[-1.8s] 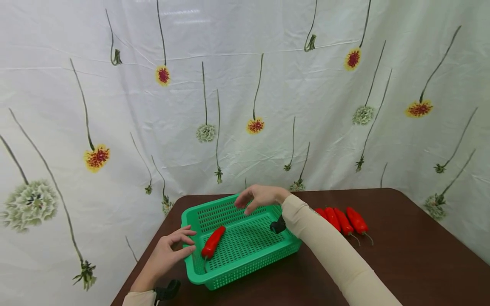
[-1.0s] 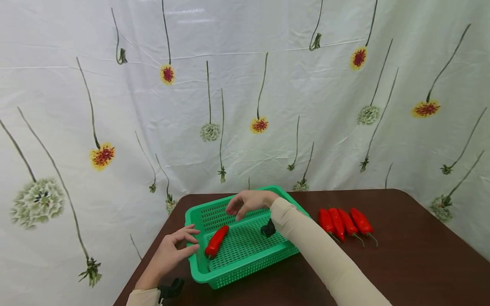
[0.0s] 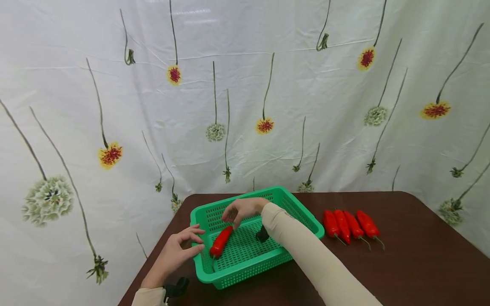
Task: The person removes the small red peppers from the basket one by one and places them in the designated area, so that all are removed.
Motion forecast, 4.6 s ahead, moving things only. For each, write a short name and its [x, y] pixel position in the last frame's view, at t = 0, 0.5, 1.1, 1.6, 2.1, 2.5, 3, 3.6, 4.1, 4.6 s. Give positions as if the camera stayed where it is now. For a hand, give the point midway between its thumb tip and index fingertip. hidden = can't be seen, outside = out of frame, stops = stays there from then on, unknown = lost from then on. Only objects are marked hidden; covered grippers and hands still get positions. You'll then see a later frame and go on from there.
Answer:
red chili pepper: [221, 241] [221, 241] [221, 241] [221, 241] [222, 242] [225, 244] [227, 246] [229, 248] [232, 250] [235, 251]
right hand: [219, 224] [216, 227] [214, 231] [215, 231] [216, 233] [218, 235] [223, 239] [225, 243] [227, 247] [231, 248]

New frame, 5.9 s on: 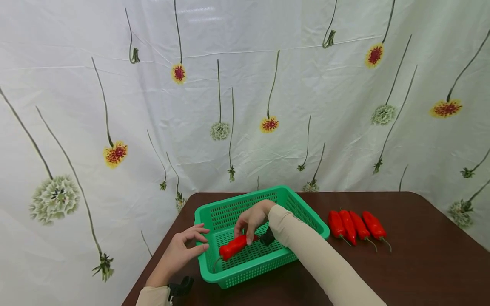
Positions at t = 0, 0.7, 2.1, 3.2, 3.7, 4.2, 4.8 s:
red chili pepper: [239, 244] [239, 238] [241, 222] [250, 207] [255, 204] [261, 205] [273, 204]
right hand: [234, 243] [234, 239] [235, 224] [243, 210] [248, 206] [254, 209] [266, 206]

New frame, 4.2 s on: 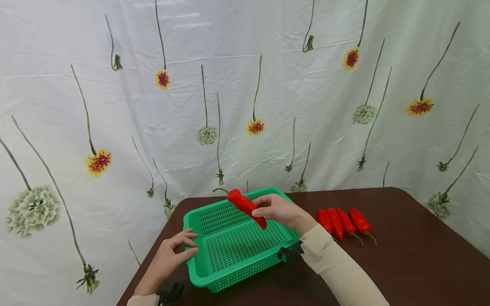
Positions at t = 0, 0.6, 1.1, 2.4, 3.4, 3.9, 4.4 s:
red chili pepper: [248, 207] [260, 205] [269, 203] [308, 190] [329, 192] [342, 194] [355, 197]
right hand: [242, 210] [253, 207] [262, 205] [298, 191] [318, 191] [332, 193] [344, 197]

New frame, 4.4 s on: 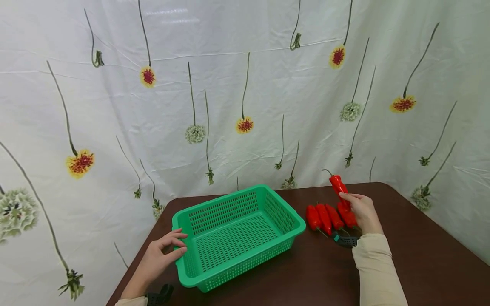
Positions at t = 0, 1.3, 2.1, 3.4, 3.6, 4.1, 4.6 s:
red chili pepper: [342, 193] [358, 206] [357, 209] stops
right hand: [332, 193] [349, 207] [350, 213] [348, 216] [347, 217] [349, 216] [347, 206]

